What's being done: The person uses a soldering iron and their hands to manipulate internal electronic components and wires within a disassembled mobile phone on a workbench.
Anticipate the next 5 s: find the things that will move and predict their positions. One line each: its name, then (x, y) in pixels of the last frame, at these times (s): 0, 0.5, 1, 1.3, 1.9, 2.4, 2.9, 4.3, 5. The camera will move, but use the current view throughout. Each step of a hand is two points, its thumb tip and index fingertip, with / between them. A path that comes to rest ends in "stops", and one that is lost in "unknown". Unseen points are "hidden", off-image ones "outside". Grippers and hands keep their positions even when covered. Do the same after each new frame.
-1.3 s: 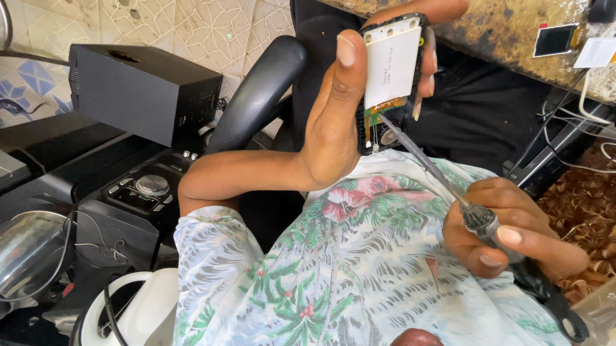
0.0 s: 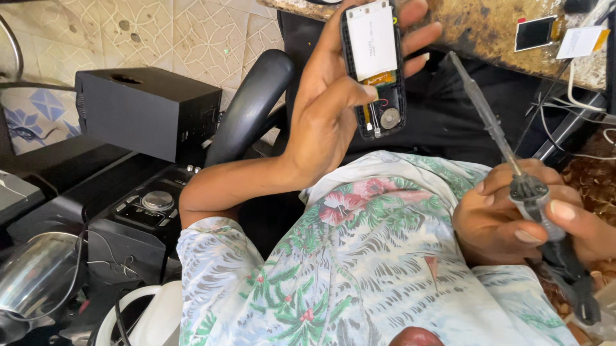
opened black mobile phone: (374, 67) (393, 98) (429, 97) (428, 96) (410, 68) (407, 61) (403, 57) (399, 50) (400, 49)
soldering iron with black and grey handle: (527, 190) (477, 142) (514, 143) (511, 142) (545, 222) (496, 204) (494, 200) (475, 187) (479, 186)
left hand: (373, 95)/(383, 5) (399, 122)/(389, 11) (422, 123)/(427, 31) (421, 114)/(428, 31) (405, 94)/(390, 14) (404, 85)/(384, 12) (397, 74)/(375, 4) (395, 66)/(378, 8) (395, 67)/(379, 13)
right hand: (526, 229)/(508, 201) (390, 178)/(449, 168) (415, 154)/(480, 169) (416, 149)/(472, 165) (526, 259)/(513, 218) (492, 229)/(517, 219) (485, 229)/(510, 216) (472, 208)/(493, 197) (476, 208)/(495, 195)

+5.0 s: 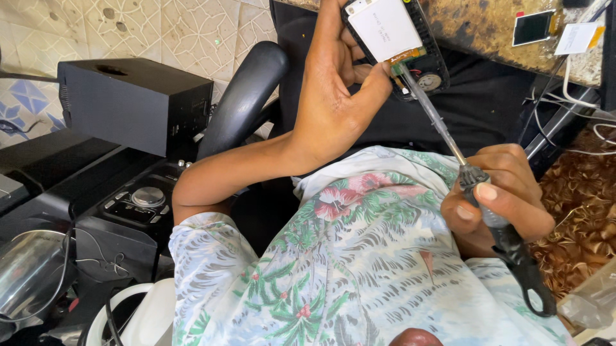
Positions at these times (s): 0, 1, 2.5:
opened black mobile phone: (396, 40) (396, 39) (407, 8)
soldering iron with black and grey handle: (475, 183) (475, 183) (546, 165)
left hand: (391, 59)/(375, 1) (389, 61)/outside (400, 21)/outside
right hand: (472, 204)/(491, 192) (471, 203)/(490, 193) (524, 169)/(553, 161)

